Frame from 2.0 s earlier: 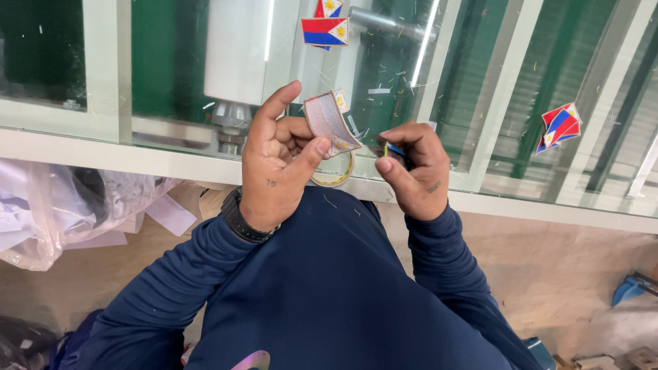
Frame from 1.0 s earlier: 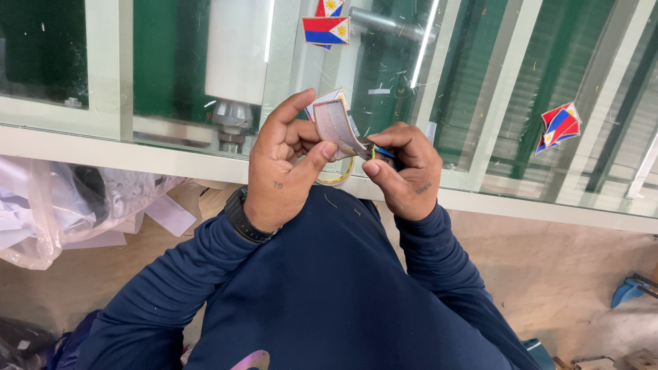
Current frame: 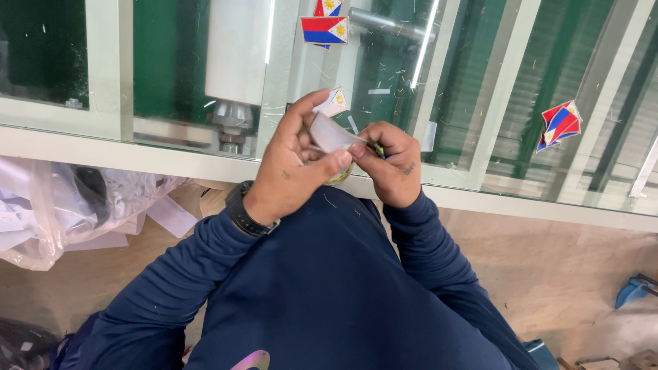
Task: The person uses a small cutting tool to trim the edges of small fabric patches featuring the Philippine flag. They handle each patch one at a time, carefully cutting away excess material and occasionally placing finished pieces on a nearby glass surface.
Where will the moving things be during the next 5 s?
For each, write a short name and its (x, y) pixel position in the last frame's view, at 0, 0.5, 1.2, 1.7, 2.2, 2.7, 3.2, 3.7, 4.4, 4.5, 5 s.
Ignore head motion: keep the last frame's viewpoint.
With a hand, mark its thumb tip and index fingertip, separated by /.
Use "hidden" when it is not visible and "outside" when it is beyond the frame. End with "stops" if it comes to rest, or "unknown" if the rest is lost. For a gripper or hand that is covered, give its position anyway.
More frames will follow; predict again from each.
Philippine flag patch with white backing: (333, 135) (337, 163) (342, 172) (341, 176) (340, 175) (336, 176) (336, 172) (336, 174) (335, 173) (333, 171) (332, 168)
small thread snips with blue handle: (375, 148) (399, 157) (399, 163) (397, 165) (398, 172) (390, 169) (389, 168) (387, 169) (409, 161) (395, 167) (393, 166)
left hand: (344, 155)/(328, 101) (344, 170)/(350, 154) (351, 177)/(357, 159) (349, 181)/(357, 165) (347, 180)/(354, 163) (344, 180)/(350, 169) (345, 176)/(350, 163) (345, 179)/(350, 167) (338, 177)/(347, 166) (335, 175)/(346, 163) (332, 172)/(342, 157)
right hand: (355, 149)/(357, 150) (384, 160)/(405, 138) (379, 165)/(407, 146) (379, 165)/(406, 146) (380, 173)/(402, 156) (375, 177)/(394, 152) (375, 175)/(393, 150) (374, 178)/(391, 153) (411, 175)/(399, 151) (394, 178)/(384, 155) (380, 175)/(390, 150)

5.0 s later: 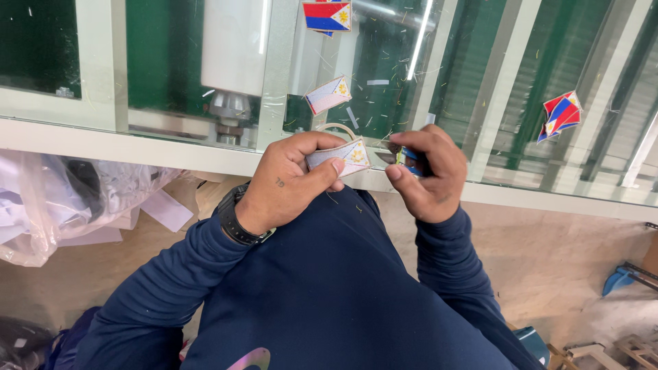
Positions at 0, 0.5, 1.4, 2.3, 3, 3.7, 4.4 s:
Philippine flag patch with white backing: (338, 159) (336, 158) (337, 159) (339, 173) (336, 155) (240, 127) hidden
small thread snips with blue handle: (401, 156) (394, 161) (397, 166) (390, 178) (411, 150) (314, 169) (415, 201)
thin roll of white tape: (334, 143) (334, 143) (334, 143) (334, 143) (333, 142) (332, 142) (375, 177)
left hand: (338, 163)/(348, 148) (337, 161)/(346, 147) (337, 162)/(349, 148) (339, 172)/(361, 140) (334, 158)/(346, 132) (253, 141)/(250, 107) (378, 209)/(398, 140)
right hand: (388, 165)/(397, 140) (381, 166)/(399, 142) (385, 177)/(399, 147) (383, 191)/(385, 162) (412, 161)/(401, 140) (316, 177)/(324, 165) (377, 208)/(382, 198)

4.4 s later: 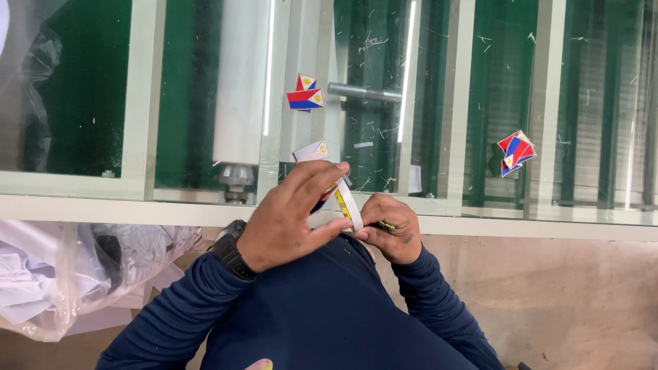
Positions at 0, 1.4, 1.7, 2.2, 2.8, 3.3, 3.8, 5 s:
Philippine flag patch with white backing: hidden (324, 204) (322, 209) (317, 206) (317, 201) (310, 186) (309, 191) (285, 197)
small thread snips with blue handle: (386, 225) (358, 238) (357, 239) (358, 236) (359, 232) (361, 227) (355, 205) (338, 206)
thin roll of white tape: (344, 205) (338, 204) (337, 208) (337, 208) (340, 206) (344, 197) (335, 191) (319, 189)
left hand: (344, 225)/(343, 166) (322, 217)/(334, 196) (318, 220)/(321, 210) (315, 219)/(323, 205) (310, 214)/(326, 200) (318, 198)/(321, 181) (316, 193)/(320, 179) (293, 197)/(292, 179)
right hand: (355, 235)/(358, 226) (355, 239)/(346, 225) (354, 240)/(345, 227) (357, 240)/(347, 226) (358, 236)/(350, 222) (358, 230)/(352, 216) (349, 222)/(350, 189) (327, 222)/(331, 198)

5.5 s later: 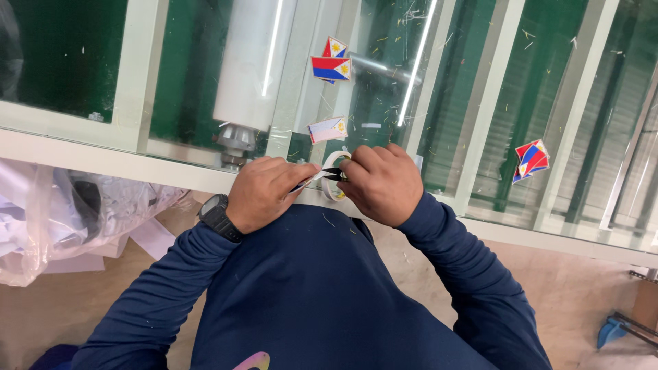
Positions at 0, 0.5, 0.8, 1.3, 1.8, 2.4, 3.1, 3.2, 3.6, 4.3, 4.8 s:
Philippine flag patch with white backing: (305, 182) (307, 185) (284, 159) (298, 152) (321, 175) (325, 178) (323, 178) (323, 176) (328, 176) (324, 183) (327, 185)
small thread snips with blue handle: (337, 175) (333, 175) (339, 170) (375, 169) (354, 216) (348, 218) (342, 217) (342, 215) (363, 207) (358, 183) (363, 183)
left hand: (305, 185)/(315, 167) (307, 186)/(319, 168) (299, 173)/(297, 145) (316, 167)/(314, 144) (312, 175)/(326, 175) (322, 176)/(329, 181) (327, 169)/(328, 175) (328, 168)/(327, 172) (327, 166)/(326, 171) (329, 175)/(331, 184) (331, 174)/(332, 188)
right hand: (342, 186)/(345, 168) (340, 183)/(341, 170) (344, 180)/(349, 165) (350, 170)/(352, 166) (351, 183)/(342, 181) (349, 187)/(341, 183) (349, 182)/(337, 182) (348, 182)/(338, 180) (350, 187)/(351, 175) (357, 194)/(359, 171) (362, 194)/(363, 170)

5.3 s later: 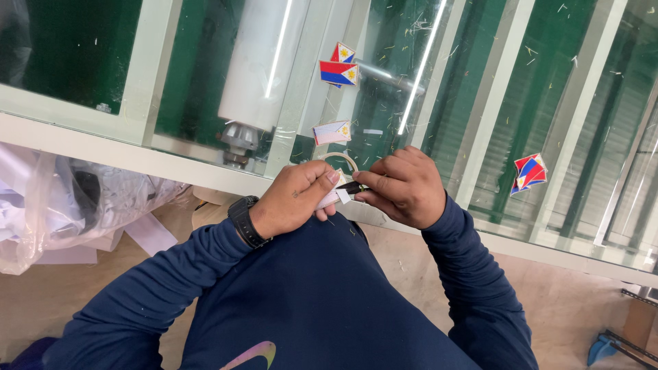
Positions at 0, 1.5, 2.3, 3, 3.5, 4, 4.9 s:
Philippine flag patch with white backing: (331, 190) (320, 164) (322, 154) (331, 154) (336, 152) (334, 152) (342, 155)
small thread snips with blue handle: (355, 188) (357, 168) (380, 163) (348, 166) (347, 172) (381, 162) (364, 163)
left hand: (335, 173)/(335, 191) (329, 166)/(329, 150) (338, 162)/(332, 137) (315, 166)/(339, 129) (327, 174)/(344, 128) (328, 170)/(334, 116) (335, 172)/(329, 170)
right hand: (357, 199)/(357, 177) (356, 168)/(366, 159) (354, 164)/(355, 163) (337, 174)/(336, 165) (333, 173)/(341, 165) (360, 167)/(358, 159) (349, 163)/(340, 164)

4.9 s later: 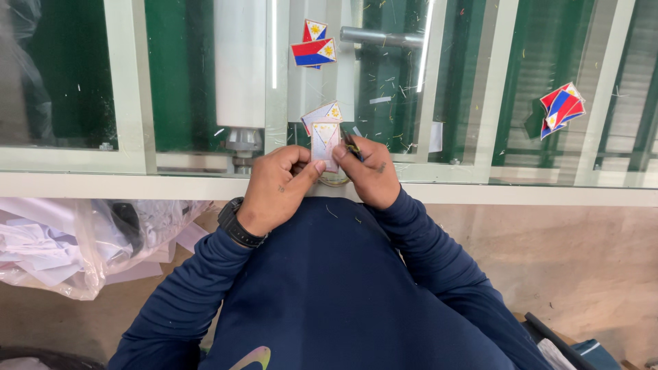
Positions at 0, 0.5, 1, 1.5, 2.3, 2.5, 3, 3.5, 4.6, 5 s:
Philippine flag patch with white backing: (325, 145) (334, 159) (317, 157) (340, 174) (491, 193) (507, 165) (555, 87) stops
small thread snips with blue handle: (353, 147) (366, 140) (366, 150) (404, 183) (516, 224) outside (452, 158) (368, 205) (290, 129) (279, 173)
thin roll of white tape: (332, 166) (332, 166) (332, 166) (332, 166) (332, 166) (332, 166) (332, 166) (336, 160) (298, 156) (279, 153)
Philippine flag patch with white backing: (321, 116) (321, 116) (321, 116) (321, 116) (321, 116) (321, 116) (323, 117) (295, 167) (251, 192) (245, 192)
left hand: (321, 164)/(317, 163) (326, 171)/(325, 168) (323, 170)/(320, 168) (343, 173)/(347, 168) (254, 184)/(258, 178) (266, 169)/(268, 158) (316, 123)/(309, 95) (284, 166)/(286, 158) (214, 187)/(222, 183) (205, 187)/(215, 179)
right hand: (336, 151)/(328, 154) (340, 161)/(339, 150) (344, 153)/(343, 151) (387, 192)/(386, 178) (493, 214)/(504, 216) outside (438, 145)/(448, 138) (345, 211)/(350, 189) (259, 135)/(266, 143) (275, 182)/(282, 161)

